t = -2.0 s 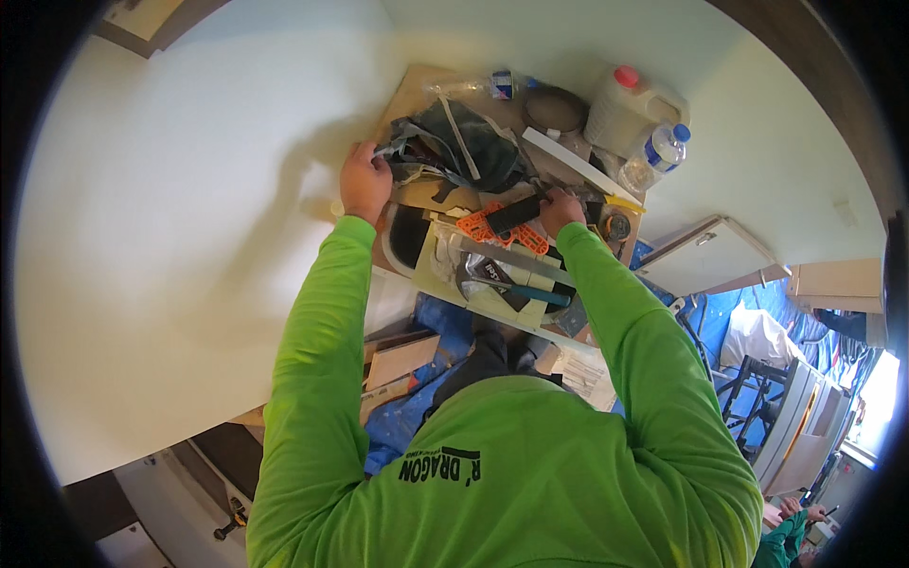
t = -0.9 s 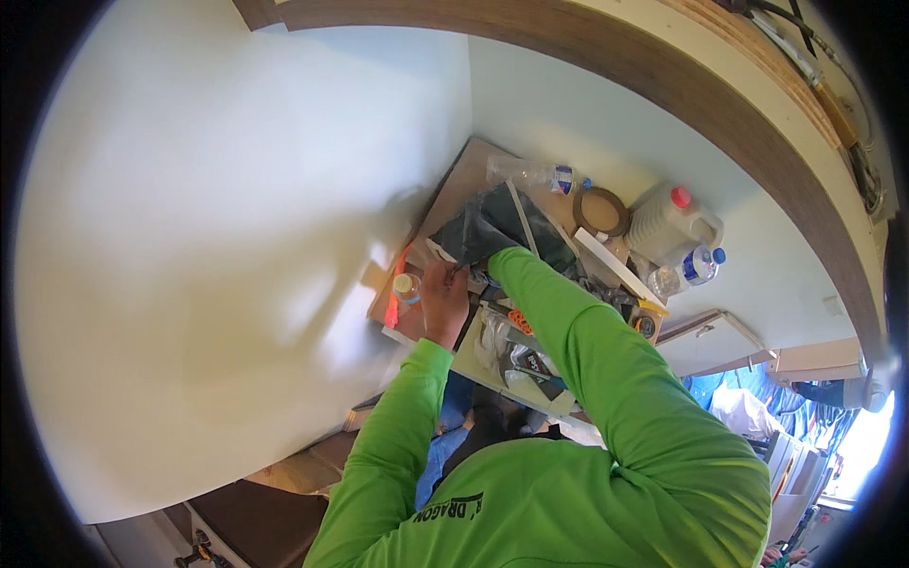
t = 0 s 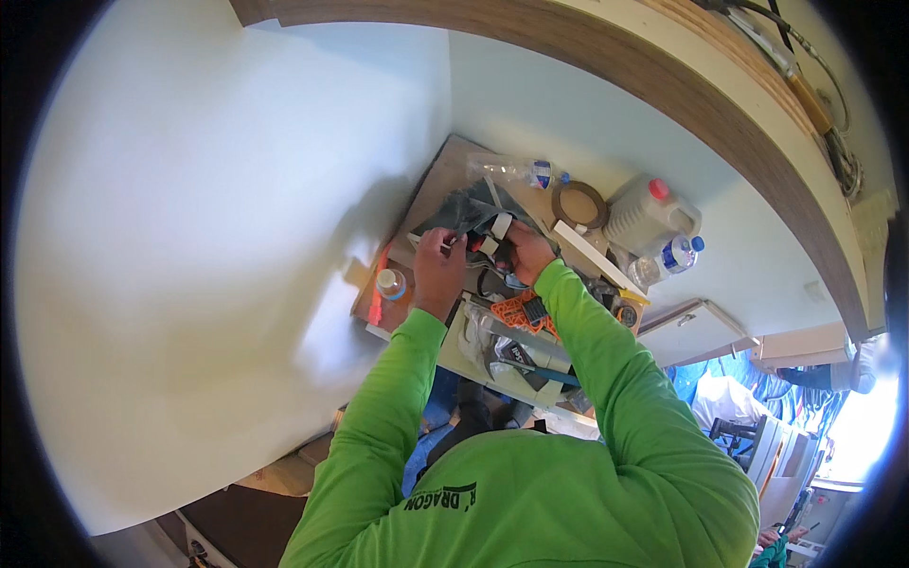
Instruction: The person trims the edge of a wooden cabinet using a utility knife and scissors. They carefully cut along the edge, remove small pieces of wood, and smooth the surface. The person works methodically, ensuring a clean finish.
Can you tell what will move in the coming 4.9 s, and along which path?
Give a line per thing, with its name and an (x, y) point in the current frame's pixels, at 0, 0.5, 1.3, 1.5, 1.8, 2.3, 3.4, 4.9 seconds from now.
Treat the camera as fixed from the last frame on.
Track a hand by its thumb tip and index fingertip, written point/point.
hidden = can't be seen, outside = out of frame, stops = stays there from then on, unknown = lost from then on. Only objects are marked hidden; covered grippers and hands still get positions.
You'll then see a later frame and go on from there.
dark green fabric tool bag: (476, 217) (480, 218) (481, 225) (483, 223) (487, 222) (491, 232) (751, 374) (751, 374)
red-handled scissors: (473, 243) (495, 266) (497, 264) (502, 266) (511, 276) (525, 281) (737, 389) (796, 324)
left hand: (462, 237)/(454, 239) (493, 269)/(488, 264) (495, 284)/(493, 275) (506, 282)/(496, 267) (506, 261)/(496, 255) (483, 261)/(473, 260) (782, 387)/(801, 365) (853, 305)/(864, 308)
right hand: (501, 231)/(488, 229) (516, 230)/(508, 233) (513, 251)/(512, 261) (515, 240)/(514, 254) (514, 246)/(510, 255) (551, 271)/(547, 279) (711, 408)/(732, 364) (768, 342)/(802, 293)

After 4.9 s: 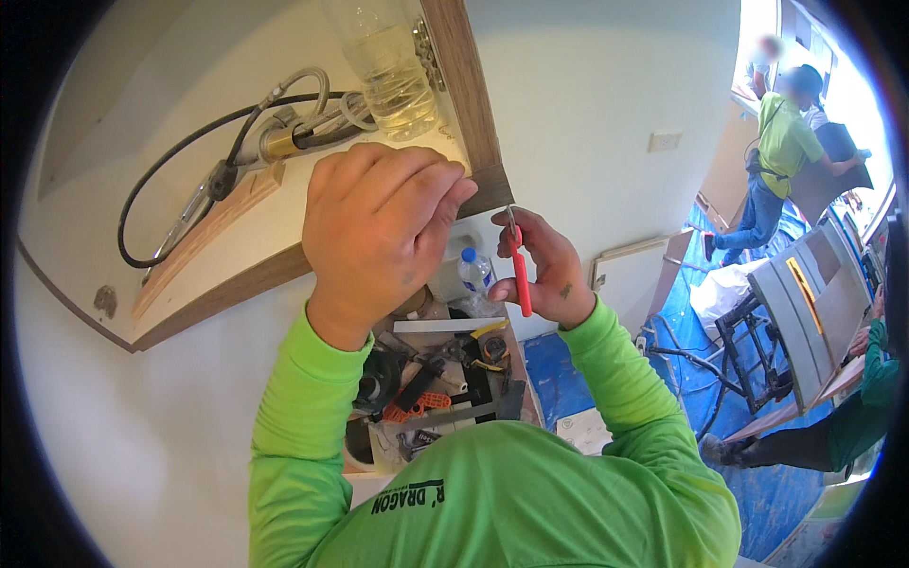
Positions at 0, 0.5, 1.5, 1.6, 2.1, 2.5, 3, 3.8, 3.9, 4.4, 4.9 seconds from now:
red-handled scissors: (517, 248) (521, 228) (517, 229) (496, 228) (490, 219) (499, 222) (528, 222) (531, 222) (529, 228) stops
left hand: (457, 185)/(453, 173) (459, 185)/(450, 176) (479, 195)/(456, 168) (465, 199)/(448, 173) (458, 200)/(443, 179) (464, 196)/(448, 175) (476, 200)/(456, 179) stops
right hand: (481, 304)/(499, 217) (486, 290)/(495, 206) (487, 292)/(497, 202) (476, 292)/(490, 201) (478, 286)/(489, 198) (474, 279)/(480, 210) (483, 276)/(497, 213) (485, 282)/(503, 225) (482, 287)/(501, 226) (482, 292)/(503, 225) (480, 290)/(500, 237)

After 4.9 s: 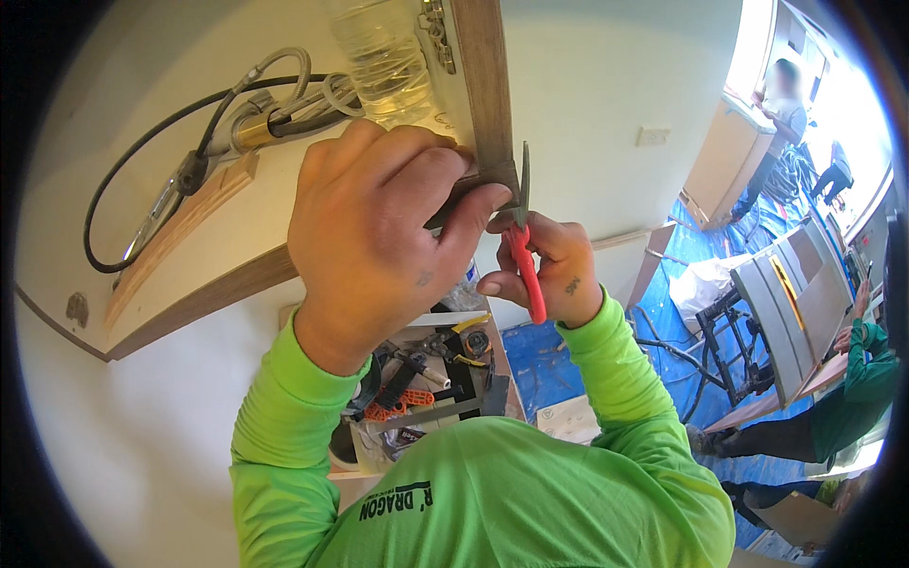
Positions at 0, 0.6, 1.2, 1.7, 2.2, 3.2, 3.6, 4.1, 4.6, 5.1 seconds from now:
red-handled scissors: (520, 230) (519, 228) (518, 226) (522, 220) (522, 217) (525, 211) (525, 212) (558, 217) (539, 383) (519, 404)
left hand: (475, 193)/(456, 174) (471, 193)/(458, 172) (473, 196)/(456, 175) (472, 196)/(459, 175) (474, 196)/(458, 177) (472, 197)/(459, 177) (471, 197)/(458, 177) (480, 195)/(457, 171) (448, 184)/(480, 171) (464, 183)/(478, 152)
right hand: (473, 294)/(494, 236) (472, 294)/(493, 236) (472, 287)/(491, 232) (473, 289)/(494, 216) (472, 287)/(493, 220) (474, 283)/(493, 211) (471, 280)/(495, 214) (510, 262)/(519, 235) (523, 400)/(535, 391) (518, 423)/(513, 408)

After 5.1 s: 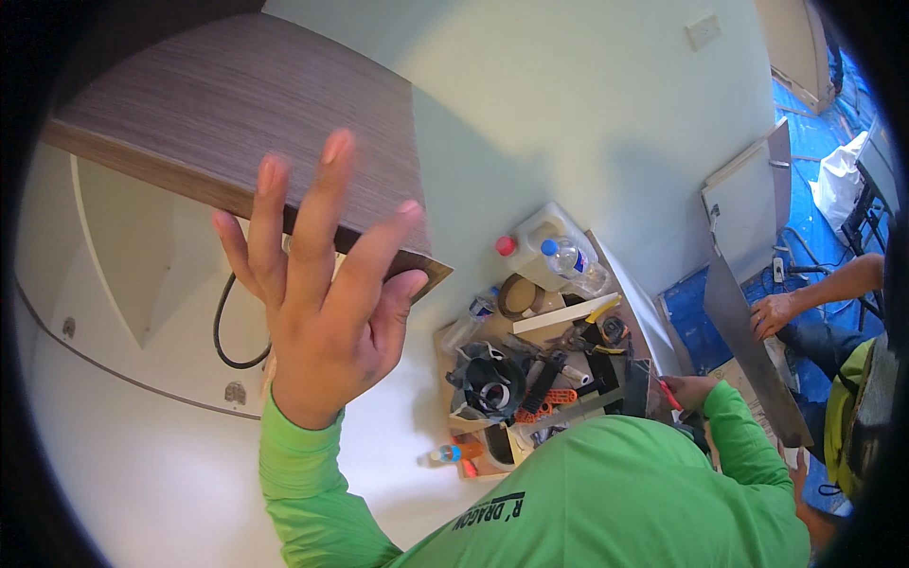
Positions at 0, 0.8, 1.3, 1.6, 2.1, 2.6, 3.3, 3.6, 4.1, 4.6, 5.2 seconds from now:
red-handled scissors: (663, 386) (658, 400) (643, 377) (633, 368) (621, 368) (615, 370) (619, 291) (565, 189) (513, 172) (478, 160) (593, 259)
left hand: (409, 263)/(404, 230) (430, 268)/(377, 222) (417, 303)/(364, 274) outside/(462, 530) outside outside (428, 297)/(383, 274) (436, 295)/(394, 265) (435, 288)/(392, 260) (431, 288)/(390, 262) (409, 254)/(382, 254)
right hand: (661, 409)/(660, 390) (656, 428)/(651, 412) (635, 409)/(642, 389) (625, 404)/(633, 378) (608, 405)/(618, 376) (605, 407)/(619, 388) (577, 343)/(580, 301) (491, 268)/(505, 191) (451, 254)/(460, 184) (419, 244)/(445, 176) (558, 296)/(558, 271)

